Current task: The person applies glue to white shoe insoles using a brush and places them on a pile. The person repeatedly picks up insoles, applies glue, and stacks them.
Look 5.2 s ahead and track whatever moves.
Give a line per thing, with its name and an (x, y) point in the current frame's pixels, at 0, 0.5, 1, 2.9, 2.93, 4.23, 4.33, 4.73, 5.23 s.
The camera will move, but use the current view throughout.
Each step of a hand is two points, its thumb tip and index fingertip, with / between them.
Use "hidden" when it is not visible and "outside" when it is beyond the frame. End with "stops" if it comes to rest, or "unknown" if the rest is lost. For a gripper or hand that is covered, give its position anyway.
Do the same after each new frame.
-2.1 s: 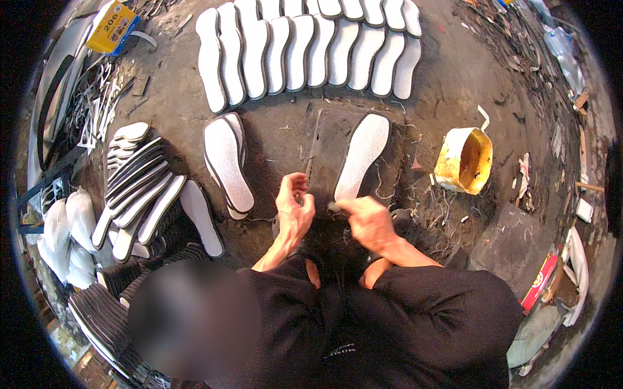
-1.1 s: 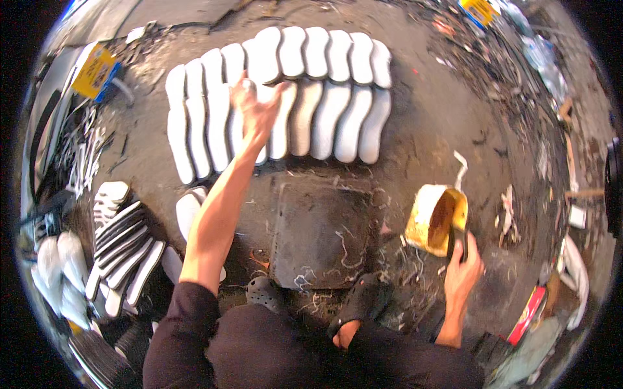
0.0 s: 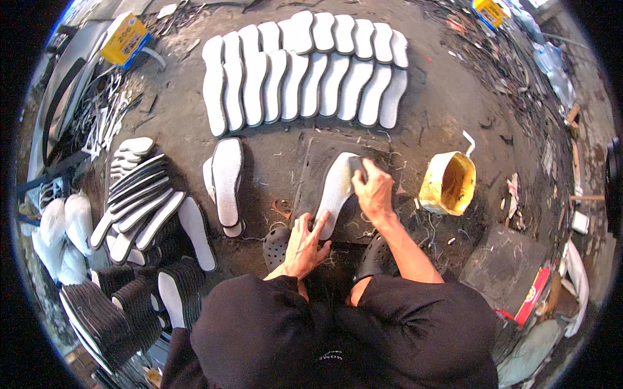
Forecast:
flat black glue brush: (357, 165) (360, 162) (346, 193) (460, 216) (460, 218) (378, 163) (355, 176) (337, 164) (374, 151)
white black-edged insole: (336, 194) (337, 194) (341, 184) (275, 35) (275, 32) (283, 34) stops
white black-edged insole: (227, 181) (227, 181) (227, 181) hidden hidden (342, 187) (341, 190) (339, 197) (347, 183)
left hand: (330, 243)/(327, 210) (327, 243)/(326, 212) (321, 235)/(324, 206) (294, 65)/(256, 53) (294, 53)/(255, 43) (346, 228)/(339, 196) (340, 236)/(334, 202) (331, 241)/(330, 210) (336, 233)/(335, 200)
right hand: (357, 168)/(362, 159) (366, 176)/(352, 165) (357, 205)/(347, 195) (464, 219)/(468, 207) (465, 218)/(469, 206) (377, 168)/(382, 158) (357, 173)/(364, 167) (354, 161)/(341, 157) (379, 156)/(376, 145)

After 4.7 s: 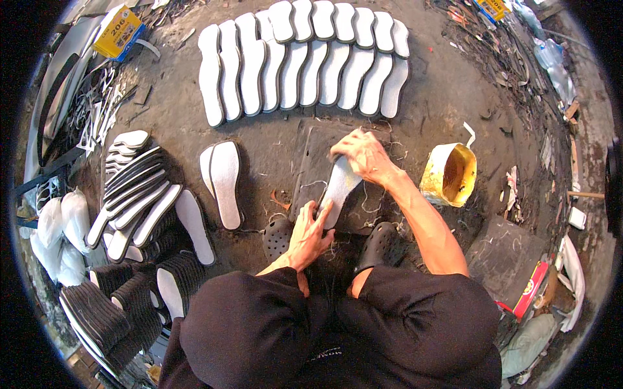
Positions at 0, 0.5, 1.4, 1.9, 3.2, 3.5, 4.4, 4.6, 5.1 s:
flat black glue brush: (338, 154) (376, 141) (338, 145) (325, 213) (472, 174) (481, 181) (373, 146) (330, 157) (375, 141)
white black-edged insole: (340, 187) (348, 172) (342, 179) (262, 24) stops
white black-edged insole: (226, 185) (226, 185) (226, 185) (226, 185) (226, 185) (227, 179) (339, 184) (335, 189) (347, 172)
left hand: (331, 231)/(331, 200) (337, 224)/(336, 190) (330, 223)/(326, 192) (295, 201)/(290, 185) (250, 137)/(224, 125) (245, 202)/(211, 188) (327, 236)/(327, 201) (329, 234)/(329, 200) (337, 223)/(335, 188)
right hand: (355, 151)/(341, 146) (381, 146)/(377, 135) (350, 147)/(337, 140) (335, 220)/(326, 209) (471, 176)/(478, 170) (485, 180)/(484, 179) (368, 151)/(369, 141) (347, 162)/(332, 158) (381, 148)/(375, 137)

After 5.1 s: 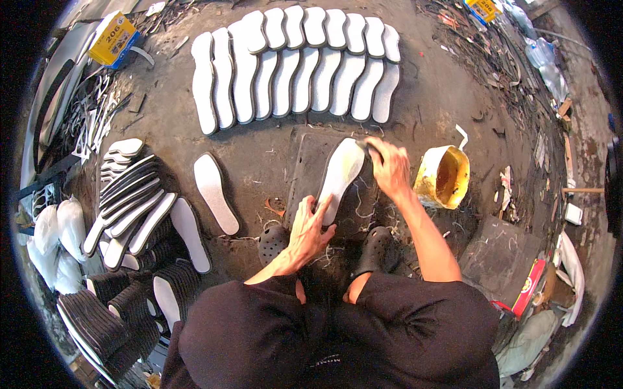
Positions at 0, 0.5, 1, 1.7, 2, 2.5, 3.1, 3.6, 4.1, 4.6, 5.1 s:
flat black glue brush: (367, 147) (335, 205) (348, 135) (439, 178) (448, 210) (451, 218) (480, 185) (390, 147) (333, 150) (359, 170) (331, 232)
white black-edged insole: (340, 178) (339, 180) (337, 181) (340, 180) (267, 98) (234, 37) stops
white black-edged insole: (214, 194) (214, 194) (214, 194) (214, 194) (214, 194) (214, 194) (211, 184) (337, 182) (331, 185) (336, 179) (337, 179)
left hand: (332, 229)/(329, 195) (318, 228)/(316, 196) (327, 231)/(318, 197) (336, 228)/(319, 189) (277, 145)/(247, 125) (250, 52)/(217, 53) (236, 210)/(205, 204) (335, 228)/(327, 196) (326, 235)/(324, 202) (329, 233)/(326, 198) (315, 232)/(318, 201)
right hand: (374, 153)/(368, 142) (349, 213)/(344, 203) (356, 140)/(346, 131) (438, 175)/(438, 170) (445, 216)/(449, 203) (456, 218)/(464, 210) (488, 187)/(484, 188) (389, 153)/(397, 150) (346, 153)/(331, 148) (365, 182)/(358, 168) (343, 237)/(332, 227)

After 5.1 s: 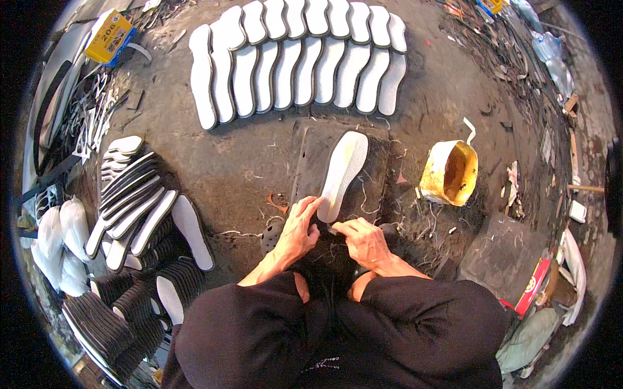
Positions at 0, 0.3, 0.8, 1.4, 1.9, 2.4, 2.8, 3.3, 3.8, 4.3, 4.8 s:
flat black glue brush: (335, 229) (358, 132) (345, 157) (458, 180) (449, 209) (452, 219) (426, 93) (381, 36) (321, 25) (286, 32) (447, 154)
white black-edged insole: (342, 175) (341, 175) (338, 176) (341, 175) (225, 76) (213, 36) stops
left hand: (319, 228)/(322, 197) (328, 226)/(323, 196) (324, 227)/(323, 198) (338, 225)/(319, 187) (247, 115)/(215, 104) (232, 47)/(196, 49) (298, 221)/(282, 203) (300, 220)/(283, 202) (301, 219)/(288, 205) (302, 217)/(289, 204) (302, 214)/(289, 201)
right hand: (348, 233)/(336, 223) (363, 134)/(360, 123) (354, 166)/(343, 157) (456, 182)/(460, 168) (453, 209)/(456, 197) (455, 219)/(461, 208) (430, 89)/(435, 82) (381, 29)/(387, 26) (320, 22)/(327, 17) (284, 30)/(291, 21) (454, 155)/(452, 152)

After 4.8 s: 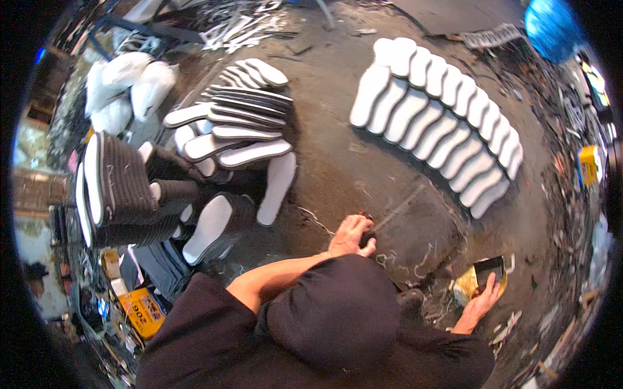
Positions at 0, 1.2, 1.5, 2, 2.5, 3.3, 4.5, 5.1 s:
flat black glue brush: (489, 271) (478, 306) (478, 300) (480, 302) (495, 293) (467, 314) (443, 229) (410, 252)
white black-edged insole: (207, 229) (207, 222) (208, 220) (208, 225) (344, 172) (367, 173) (411, 243) (421, 237)
left hand: (372, 241)/(371, 226) (189, 242)/(197, 248) (189, 240)/(198, 247) (187, 249)/(195, 239) (314, 191)/(312, 184) (342, 203)/(339, 174) (369, 273)/(391, 249) (373, 254)/(395, 239)
right hand: (493, 275)/(492, 272) (479, 313)/(477, 311) (479, 308)/(477, 306) (482, 310)/(479, 309) (497, 294)/(506, 292) (474, 312)/(476, 308) (443, 239)/(441, 226) (412, 265)/(411, 251)

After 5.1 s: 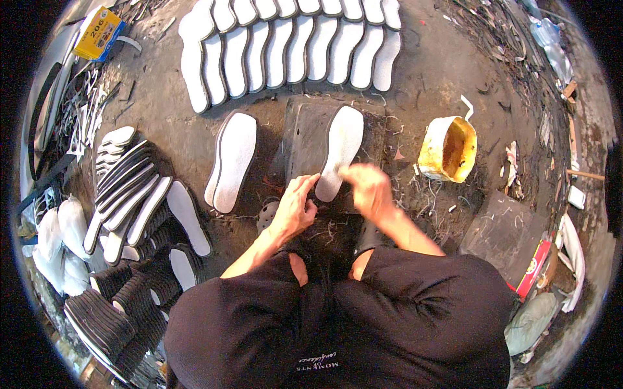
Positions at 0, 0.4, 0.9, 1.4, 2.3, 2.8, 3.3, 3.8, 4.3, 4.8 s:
flat black glue brush: (343, 173) (352, 103) (328, 144) (451, 149) (456, 142) (437, 181) (363, 116) (356, 159) (333, 201) (324, 131)
white black-edged insole: (339, 153) (339, 153) (337, 154) (342, 153) (392, 54) stops
white black-edged insole: (235, 161) (235, 161) (235, 161) (235, 161) (235, 161) (272, 136) (338, 160) (338, 159) (344, 150) (341, 155)
left hand: (310, 202)/(317, 173) (327, 206)/(318, 172) (316, 199)/(310, 173) (337, 206)/(322, 167) (288, 143)/(267, 113) (285, 181)/(265, 158) (330, 216)/(326, 178) (329, 214)/(328, 175) (323, 207)/(321, 172) (334, 205)/(323, 170)
right hand: (356, 184)/(342, 172) (356, 107)/(353, 98) (339, 150)/(330, 143) (450, 150)/(453, 138) (456, 141)/(461, 133) (443, 185)/(436, 176) (363, 119)/(364, 109) (370, 163)/(354, 154) (351, 202)/(337, 194) (334, 133)/(321, 130)

